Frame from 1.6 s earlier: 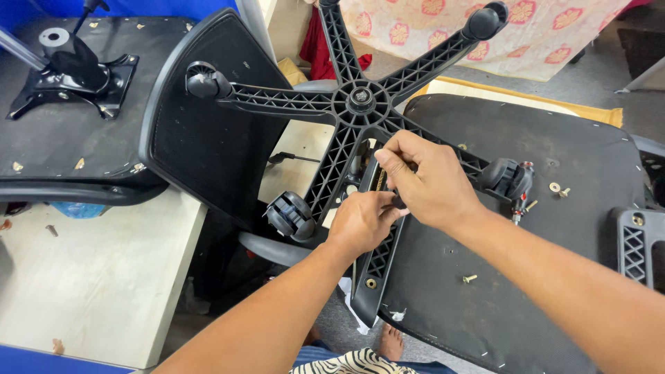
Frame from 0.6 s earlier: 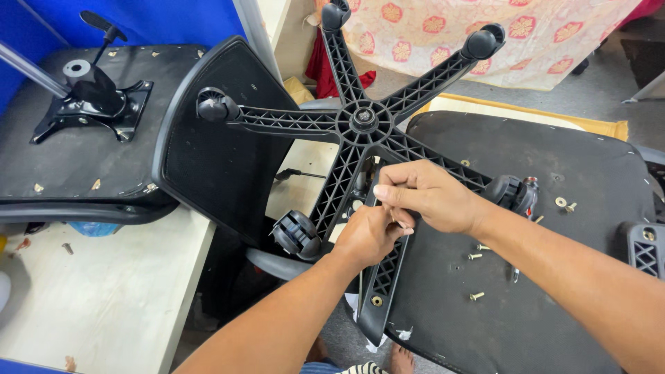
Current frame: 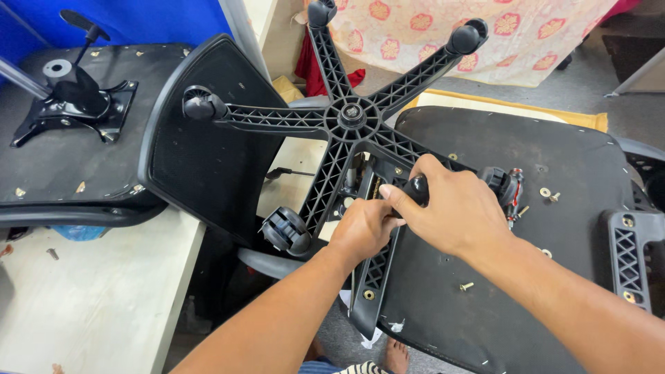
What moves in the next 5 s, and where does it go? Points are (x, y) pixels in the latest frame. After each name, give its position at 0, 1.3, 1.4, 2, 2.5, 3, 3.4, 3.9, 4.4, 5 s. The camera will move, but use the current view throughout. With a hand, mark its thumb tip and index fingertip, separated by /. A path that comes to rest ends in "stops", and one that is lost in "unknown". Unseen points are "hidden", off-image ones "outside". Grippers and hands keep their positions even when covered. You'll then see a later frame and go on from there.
black-handled screwdriver: (412, 195) (398, 203) (399, 202) (404, 204) (415, 195) (393, 203) (390, 202) (402, 196) (414, 194) (391, 204)
left hand: (402, 219)/(391, 219) (404, 225)/(394, 219) (403, 225)/(395, 220) (403, 223)/(396, 218) (402, 223)/(392, 220) (401, 220)/(392, 215) (392, 224)/(389, 221) (388, 238)/(389, 218) (380, 234)/(382, 230) (374, 241)/(387, 229)
right hand: (387, 195)/(420, 184) (392, 211)/(404, 195) (397, 218)/(402, 201) (406, 217)/(405, 201) (399, 197)/(411, 178) (388, 205)/(395, 192) (384, 200)/(387, 186) (399, 203)/(402, 180) (405, 195)/(419, 180) (392, 208)/(390, 182)

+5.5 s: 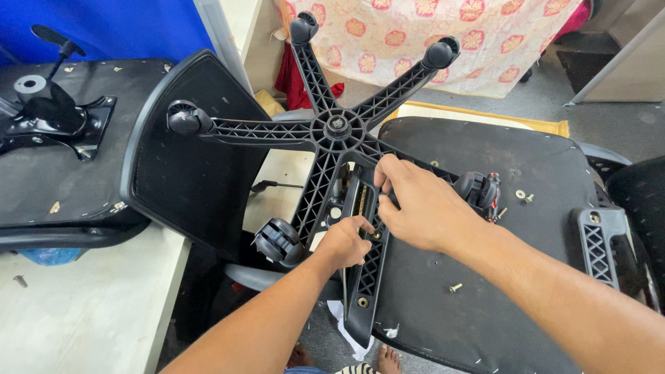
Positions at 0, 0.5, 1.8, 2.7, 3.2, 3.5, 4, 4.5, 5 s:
black-handled screwdriver: (386, 202) (391, 201) (390, 201) (392, 201) (390, 201) (392, 203) (391, 191) (396, 199) (399, 198)
right hand: (381, 200)/(386, 183) (383, 202)/(392, 181) (384, 207)/(389, 188) (390, 207)/(392, 188) (387, 201)/(389, 183) (387, 200)/(386, 189) (385, 195)/(392, 177) (394, 199)/(394, 177) (404, 199)/(397, 177)

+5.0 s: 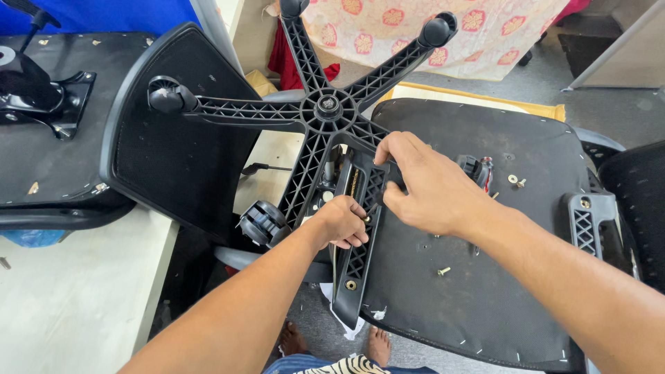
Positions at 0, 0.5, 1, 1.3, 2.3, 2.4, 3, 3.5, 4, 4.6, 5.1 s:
black-handled screwdriver: (388, 181) (379, 185) (387, 185) (392, 178) (401, 187) (402, 187) (366, 186) (369, 178) (377, 183) (367, 175) (383, 185)
left hand: (362, 227)/(364, 217) (362, 228)/(366, 217) (359, 232)/(363, 216) (358, 232)/(362, 215) (356, 232)/(361, 215) (356, 232)/(361, 214) (358, 241)/(359, 217) (361, 244)/(355, 214) (362, 250)/(355, 210) stops
right hand: (392, 183)/(386, 159) (381, 177)/(379, 163) (387, 184)/(388, 163) (387, 180)/(386, 159) (402, 176)/(414, 164) (403, 179)/(411, 168) (367, 188)/(362, 167) (364, 181)/(374, 169) (373, 188)/(374, 172) (371, 180)/(370, 154) (382, 189)/(379, 162)

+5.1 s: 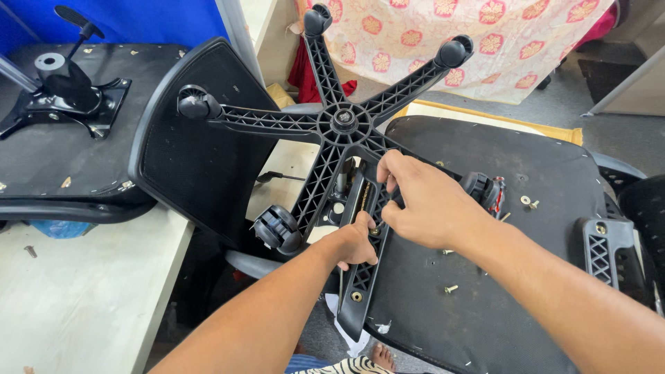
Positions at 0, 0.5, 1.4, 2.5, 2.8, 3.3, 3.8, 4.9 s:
black-handled screwdriver: (393, 197) (394, 200) (405, 197) (396, 191) (395, 189) (448, 197) (456, 256) (431, 245)
left hand: (373, 262)/(367, 225) (375, 263)/(370, 225) (375, 240)/(373, 228) (373, 234)/(376, 229) (373, 233)/(375, 229) (371, 234)/(371, 227) (368, 239)/(373, 229) (372, 232)/(363, 230)
right hand: (391, 201)/(390, 176) (385, 198)/(396, 182) (399, 202)/(412, 179) (393, 180)/(396, 164) (405, 181)/(402, 162) (459, 182)/(476, 186) (456, 264)/(483, 257) (437, 278)/(450, 256)

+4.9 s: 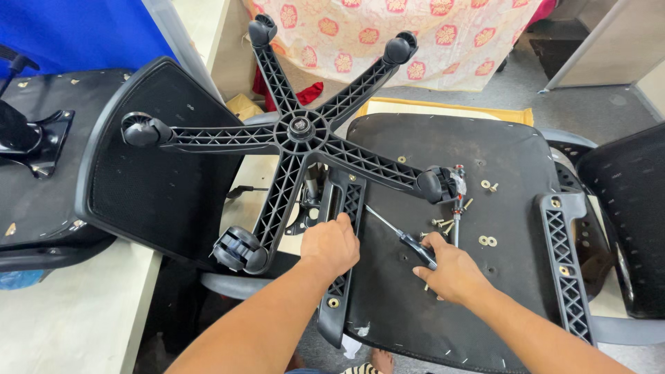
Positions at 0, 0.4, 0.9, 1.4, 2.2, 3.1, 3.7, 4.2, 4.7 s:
left hand: (348, 235)/(340, 234) (351, 239)/(339, 242) (348, 237)/(344, 235) (356, 236)/(346, 242) (357, 230)/(341, 247) (355, 231)/(342, 240) (359, 226)/(344, 244) (354, 233)/(339, 239) (355, 237)/(343, 242)

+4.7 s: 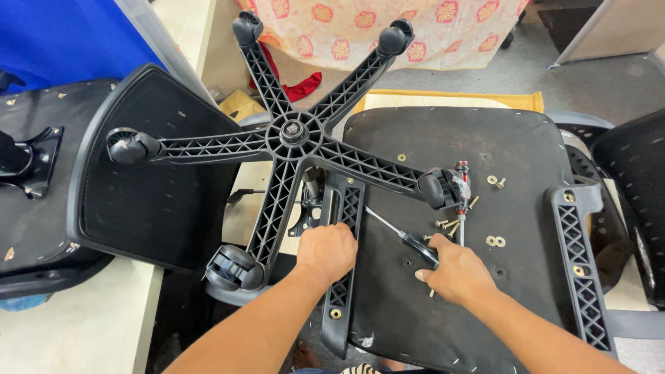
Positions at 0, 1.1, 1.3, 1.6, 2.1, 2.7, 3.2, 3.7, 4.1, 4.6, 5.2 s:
black-handled screwdriver: (408, 239) (423, 223) (421, 228) (417, 222) (431, 175) (405, 178) (394, 143) (394, 157) (393, 150) (372, 134) (352, 133)
black lattice chair armrest: (341, 264) (339, 256) (340, 259) (337, 256) (337, 254) (351, 252) (342, 252) (348, 246) stops
left hand: (352, 239)/(340, 244) (379, 238)/(367, 236) (379, 244)/(368, 238) (354, 242)/(346, 245) (337, 223)/(330, 211) (373, 211)/(366, 209) (334, 211)/(335, 211) (342, 210)/(345, 211) (344, 214)/(355, 192) (343, 208)/(354, 188) (348, 196)/(356, 198)
right hand: (420, 274)/(433, 247) (422, 253)/(438, 256) (423, 255)/(438, 259) (422, 245)/(437, 244) (433, 194)/(450, 205) (417, 192)/(425, 193) (401, 140)/(425, 131) (399, 151)/(420, 142) (386, 149)/(407, 133) (358, 132)/(384, 111) (341, 140)/(344, 118)

